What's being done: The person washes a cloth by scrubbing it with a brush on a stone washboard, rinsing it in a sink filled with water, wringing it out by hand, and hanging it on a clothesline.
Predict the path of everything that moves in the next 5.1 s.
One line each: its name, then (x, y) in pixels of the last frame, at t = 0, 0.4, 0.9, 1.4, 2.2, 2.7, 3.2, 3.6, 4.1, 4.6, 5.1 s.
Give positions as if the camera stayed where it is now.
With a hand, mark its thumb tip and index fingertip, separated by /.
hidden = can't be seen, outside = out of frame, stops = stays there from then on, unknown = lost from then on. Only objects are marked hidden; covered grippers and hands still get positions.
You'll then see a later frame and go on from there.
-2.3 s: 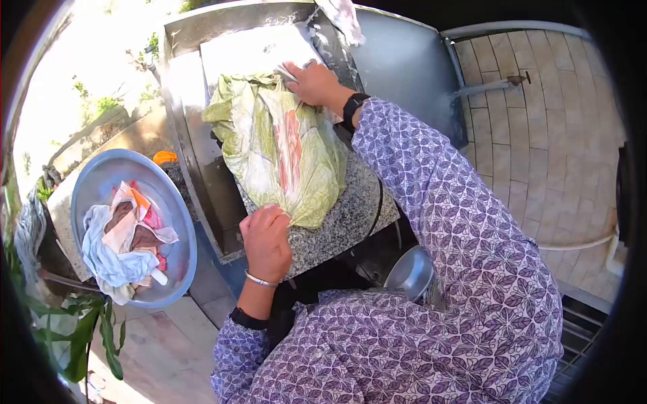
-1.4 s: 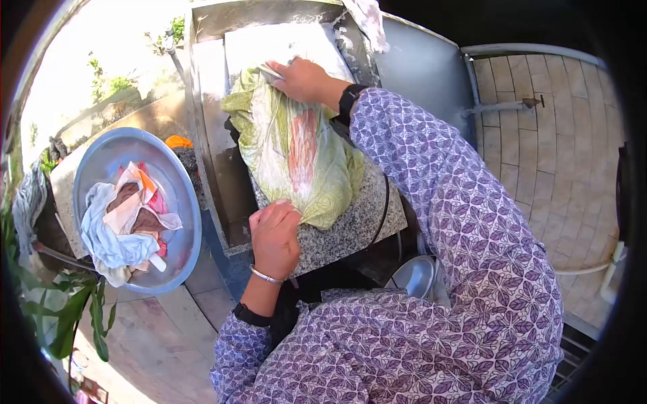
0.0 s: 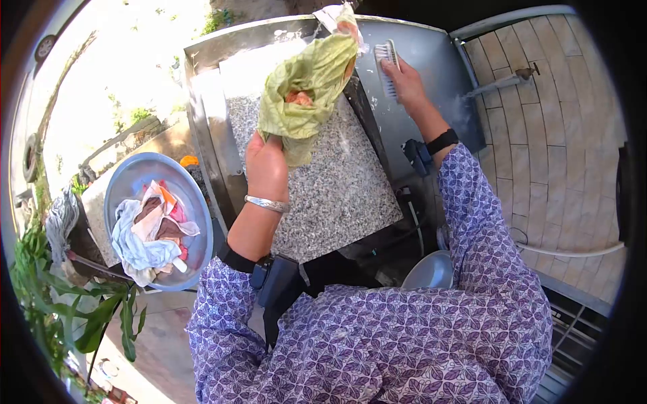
green floral cloth: (303, 93) (273, 167) (274, 172) (275, 167) (285, 188) (423, 105) (413, 106) (397, 102) (422, 92) (409, 106) (444, 99)
white scrubbing brush: (387, 68) (293, 96) (285, 93) (270, 103) (291, 67) stops
left hand: (277, 124)/(281, 111) (256, 194)/(260, 187) (278, 218)/(271, 199) (276, 221)/(275, 220) (260, 232)/(265, 226) (371, 126)/(372, 123) (414, 124)/(400, 99) (392, 126)/(383, 113) (441, 118)/(427, 98) (404, 119)/(394, 117) (423, 93)/(413, 99)
right hand: (383, 60)/(383, 52) (296, 105)/(293, 84) (288, 106)/(281, 87) (272, 113)/(264, 96) (293, 152)/(296, 143) (443, 105)/(445, 108) (412, 116)/(415, 103) (410, 121)/(410, 117) (430, 106)/(437, 98) (416, 120)/(421, 119) (459, 99)/(455, 93)

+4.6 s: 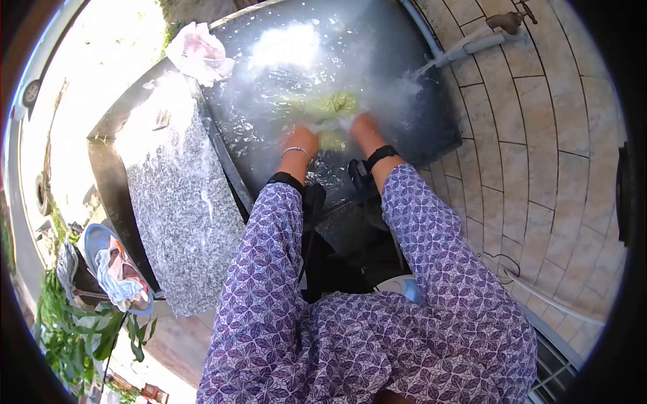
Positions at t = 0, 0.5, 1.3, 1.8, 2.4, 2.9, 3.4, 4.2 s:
green floral cloth: (326, 109) (330, 109) (322, 117) (316, 109) (312, 121) (303, 116) (298, 126) (329, 139)
left hand: (312, 134)/(305, 131) (301, 106)/(300, 114) (299, 138)/(291, 135) (300, 144)/(293, 121) (284, 158)/(272, 139) (276, 122)/(280, 133) (277, 111)/(296, 105) (317, 133)/(326, 124)
right hand: (341, 126)/(353, 120) (327, 117)/(327, 103) (357, 107)/(382, 81) (330, 125)/(338, 112) (328, 115)/(345, 84) (325, 106)/(318, 91) (318, 125)/(317, 105) (347, 108)/(340, 103)

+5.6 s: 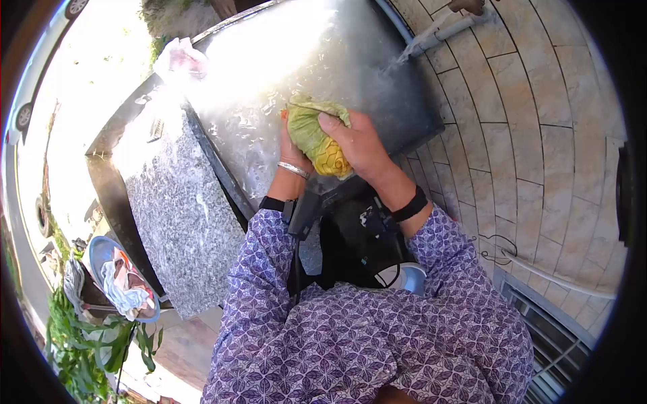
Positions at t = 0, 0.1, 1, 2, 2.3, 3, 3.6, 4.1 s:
green floral cloth: (318, 136) (303, 145) (339, 119) (331, 104) (359, 105) (358, 114) (407, 98) (433, 80)
left hand: (286, 107)/(307, 101) (293, 111)/(315, 105) (325, 124)/(318, 110) (283, 141)/(279, 136) (309, 127)/(309, 127) (298, 118)/(300, 116) (347, 112)/(330, 83) outside
right hand: (322, 112)/(312, 113) (303, 138)/(303, 127) (355, 89)/(366, 88) (365, 136)/(367, 132) (340, 127)/(341, 117) (326, 135)/(326, 127) (518, 37)/(473, 17) unknown

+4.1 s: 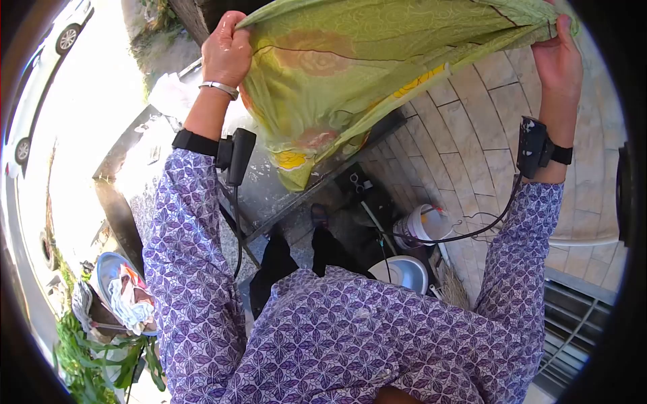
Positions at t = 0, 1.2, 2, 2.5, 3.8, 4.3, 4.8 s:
green floral cloth: (344, 71) (293, 104) (329, 108) (288, 101) (270, 77) (269, 90) (268, 112)
left hand: (243, 29)/(245, 21) (304, 147)/(301, 138) (248, 149)/(245, 145) (161, 95)/(174, 93) (118, 39)/(123, 29) unknown

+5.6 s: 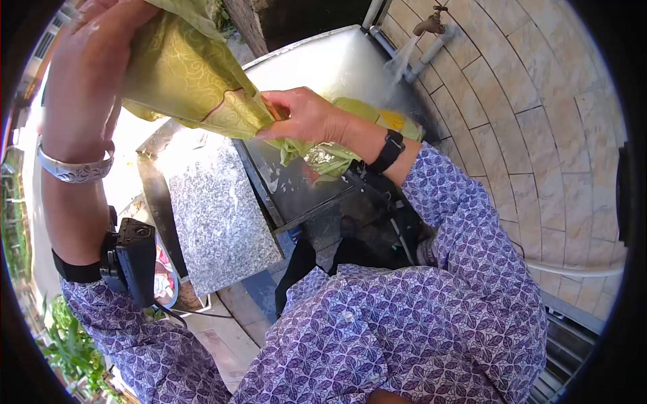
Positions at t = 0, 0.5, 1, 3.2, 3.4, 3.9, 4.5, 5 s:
green floral cloth: (227, 96) (266, 94) (328, 98) (365, 125) (377, 120) (354, 118) (313, 50) (331, 119)
right hand: (265, 137)/(251, 111) (461, 8)/(449, 5) unknown

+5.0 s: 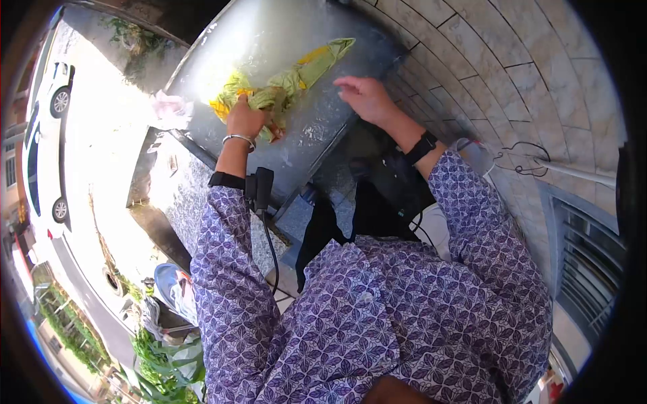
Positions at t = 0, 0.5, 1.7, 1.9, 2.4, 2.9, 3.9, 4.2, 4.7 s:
green floral cloth: (273, 89) (257, 99) (243, 95) (261, 109) (256, 115) (173, 251) (186, 319) (195, 328) (212, 305)
left hand: (267, 116)/(248, 100) (268, 151)/(268, 146) (206, 85)/(204, 74) (262, 132)/(258, 117) (227, 134)/(228, 120) (38, 254)/(30, 233) (197, 320)/(179, 313) (171, 331)/(137, 336) (231, 331)/(210, 325)
right hand: (342, 97)/(338, 86) (399, 182)/(396, 175) (455, 238)/(455, 236) (440, 246)/(438, 246) (438, 203)/(435, 200) (265, 147)/(257, 103) (150, 326)/(146, 318) (171, 322)/(165, 316) (180, 197)/(173, 198)

